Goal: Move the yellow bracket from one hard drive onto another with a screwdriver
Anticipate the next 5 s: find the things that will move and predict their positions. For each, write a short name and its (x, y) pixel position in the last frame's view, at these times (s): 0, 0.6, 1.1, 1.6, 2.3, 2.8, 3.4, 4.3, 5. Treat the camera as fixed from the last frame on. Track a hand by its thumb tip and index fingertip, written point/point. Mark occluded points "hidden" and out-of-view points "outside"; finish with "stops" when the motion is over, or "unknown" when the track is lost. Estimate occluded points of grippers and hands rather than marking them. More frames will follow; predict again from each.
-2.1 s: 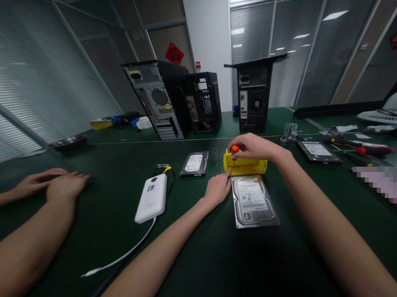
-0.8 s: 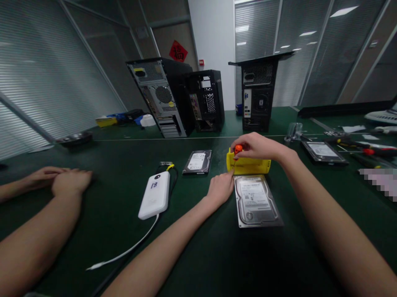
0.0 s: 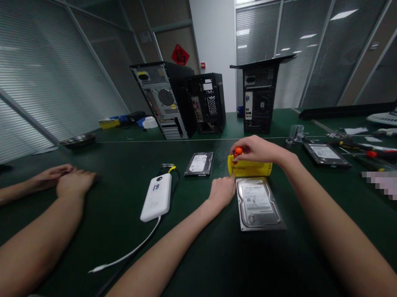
orange and black screwdriver: (236, 159) (237, 157) (239, 156) (242, 157) (291, 175) (291, 196) (296, 204) (296, 188) (290, 188)
left hand: (236, 182)/(235, 177) (237, 182)/(236, 176) (234, 179)/(234, 178) (235, 180)/(235, 179) (236, 175)/(236, 174) (237, 175)/(236, 175) (236, 179)/(241, 176) (239, 175)/(238, 175) (261, 174)/(259, 173)
right hand: (237, 161)/(231, 157) (238, 158)/(232, 155) (237, 152)/(237, 152) (238, 153)/(239, 152) (277, 152)/(281, 168) (274, 174)/(268, 176) (272, 182)/(264, 181) (287, 167)/(282, 170) (281, 168)/(277, 166)

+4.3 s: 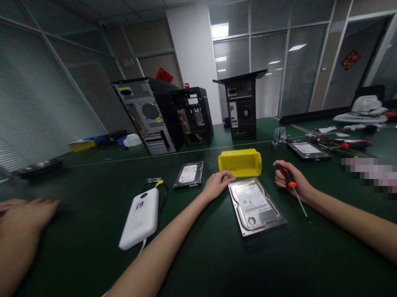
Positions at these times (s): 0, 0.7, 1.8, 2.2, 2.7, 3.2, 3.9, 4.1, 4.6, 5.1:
orange and black screwdriver: (291, 182) (285, 184) (285, 185) (285, 185) (285, 186) (285, 185) (284, 185) (285, 186) (281, 189) (277, 183)
left hand: (234, 180)/(233, 181) (255, 175)/(254, 175) stops
right hand: (279, 163)/(275, 168) (274, 165)/(270, 164) (273, 165)/(271, 167) (272, 165)/(270, 168) (272, 166)/(269, 167) (273, 166)/(270, 165) (273, 167)/(268, 165) (272, 168)/(266, 166) (265, 173)/(260, 165) (268, 168)/(267, 163)

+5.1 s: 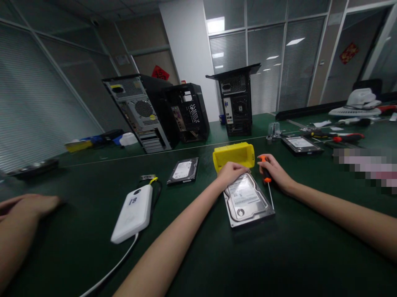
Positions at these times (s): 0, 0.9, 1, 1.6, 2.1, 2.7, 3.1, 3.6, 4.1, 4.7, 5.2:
orange and black screwdriver: (267, 177) (262, 131) (257, 137) (253, 140) (254, 142) (252, 141) (252, 142) (250, 143) (245, 144) (249, 141) (248, 143)
right hand: (258, 163)/(258, 159) (264, 120)/(268, 115) (262, 121)/(266, 116) (247, 129)/(252, 122) (249, 132)/(255, 126) (247, 130)/(252, 124) (247, 132)/(251, 126) (242, 136)/(247, 127) (238, 133)/(237, 132) (241, 129)/(244, 128) (241, 131)/(243, 129)

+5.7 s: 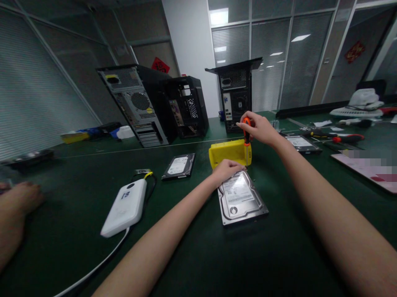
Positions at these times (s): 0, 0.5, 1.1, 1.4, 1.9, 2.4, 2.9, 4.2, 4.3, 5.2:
orange and black screwdriver: (247, 139) (278, 186) (288, 201) (291, 206) hidden hidden hidden (309, 199) (308, 198) (303, 197)
left hand: (244, 168)/(244, 170) (241, 158)/(243, 162) (220, 166)/(226, 164) (218, 172)/(221, 169) (218, 172)/(220, 168) (219, 172)/(221, 168) (219, 173)/(221, 168) (219, 171)/(224, 172) stops
right hand: (240, 125)/(242, 125) (251, 173)/(254, 176) (261, 183)/(254, 178) (259, 185)/(255, 181) (257, 186)/(253, 182) (259, 184)/(255, 180) (264, 184)/(260, 184) (263, 187)/(256, 180) (263, 188)/(254, 183) (261, 190)/(255, 188)

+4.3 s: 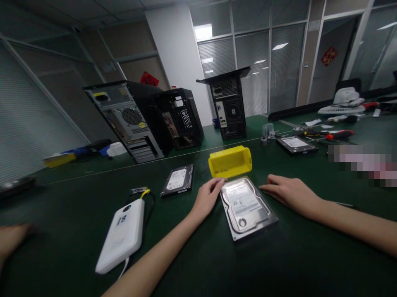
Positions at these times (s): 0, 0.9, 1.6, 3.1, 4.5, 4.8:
orange and black screwdriver: (316, 199) (312, 198) (303, 200) (300, 197) (292, 213) (292, 213)
left hand: (223, 181)/(227, 180) (225, 182)/(229, 179) (224, 184)/(229, 180) (225, 183)/(227, 178) (238, 203)/(235, 197) (244, 257)/(230, 226)
right hand: (269, 193)/(260, 189) (267, 196)/(261, 194) (271, 200)/(263, 196) (272, 207)/(263, 203) (253, 207)/(249, 209) (231, 229)/(232, 229)

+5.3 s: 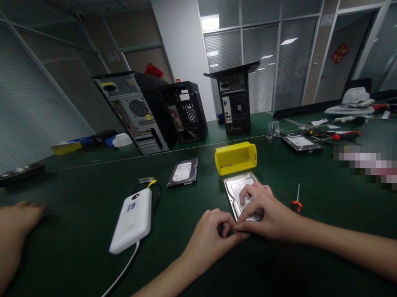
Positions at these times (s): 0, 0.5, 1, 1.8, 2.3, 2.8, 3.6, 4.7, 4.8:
orange and black screwdriver: (297, 207) (297, 207) (297, 207) (297, 207) (297, 207) (297, 207) (297, 207) (287, 193) (278, 162)
left hand: (247, 236)/(233, 241) (246, 236)/(238, 237) (247, 235)/(238, 237) (249, 235)/(237, 239) (245, 234)/(232, 240) (245, 234)/(237, 233) (246, 234)/(242, 227) stops
right hand: (236, 229)/(238, 229) (239, 228)/(239, 229) (241, 231)/(237, 231) (242, 231)/(238, 230) (244, 232)/(235, 229) (246, 234)/(239, 231) (248, 234)/(240, 235) (300, 204)/(279, 191) (290, 167)/(276, 147)

